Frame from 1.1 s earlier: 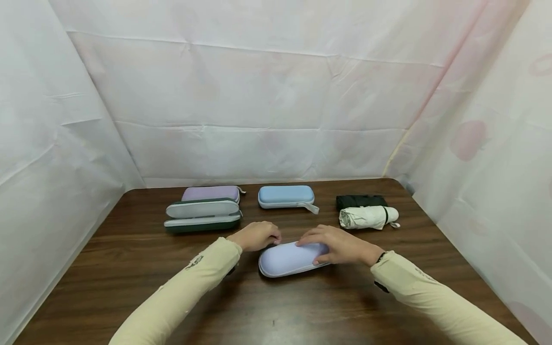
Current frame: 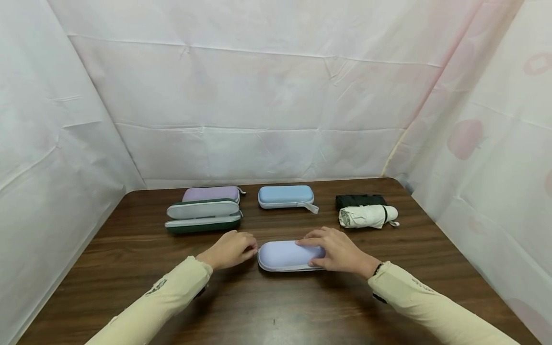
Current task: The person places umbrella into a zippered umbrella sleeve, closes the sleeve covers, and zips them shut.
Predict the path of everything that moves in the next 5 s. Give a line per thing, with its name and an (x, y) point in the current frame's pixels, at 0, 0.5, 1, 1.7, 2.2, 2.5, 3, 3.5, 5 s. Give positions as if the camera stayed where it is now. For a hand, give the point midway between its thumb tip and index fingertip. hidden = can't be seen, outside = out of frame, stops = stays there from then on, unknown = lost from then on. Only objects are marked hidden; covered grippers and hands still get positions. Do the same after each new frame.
lavender zippered umbrella case: (295, 256) (295, 256) (300, 263) (298, 270) (293, 274) (289, 275) (281, 277) (276, 279) (276, 264)
left hand: (254, 255) (254, 259) (258, 257) (258, 252) (261, 251) (262, 253) (265, 254) (266, 256) (248, 259)
right hand: (301, 256) (299, 257) (298, 253) (287, 259) (291, 266) (288, 269) (285, 272) (282, 271) (286, 257)

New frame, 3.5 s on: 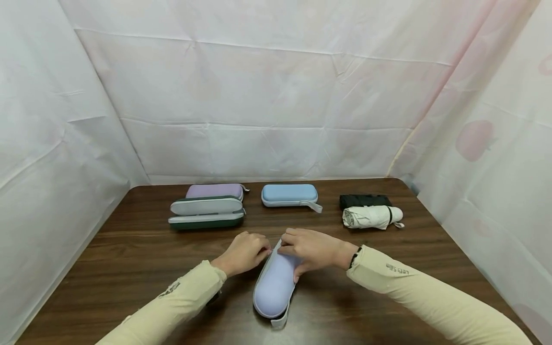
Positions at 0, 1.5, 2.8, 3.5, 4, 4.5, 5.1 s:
lavender zippered umbrella case: (278, 278) (279, 263) (285, 256) (286, 258) (286, 257) (285, 256) (292, 261)
left hand: (268, 255) (251, 257) (242, 263) (245, 272) (256, 281) (257, 282) (255, 267)
right hand: (284, 270) (289, 256) (298, 254) (298, 255) (298, 255) (299, 256) (319, 259)

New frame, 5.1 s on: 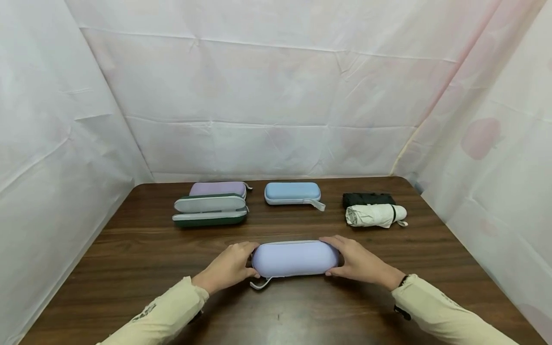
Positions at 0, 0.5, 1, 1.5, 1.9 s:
lavender zippered umbrella case: (295, 259) (296, 234) (295, 215) stops
left hand: (258, 264) (262, 237) (266, 219) (267, 214) unknown
right hand: (322, 257) (321, 232) (318, 214) (319, 210) unknown

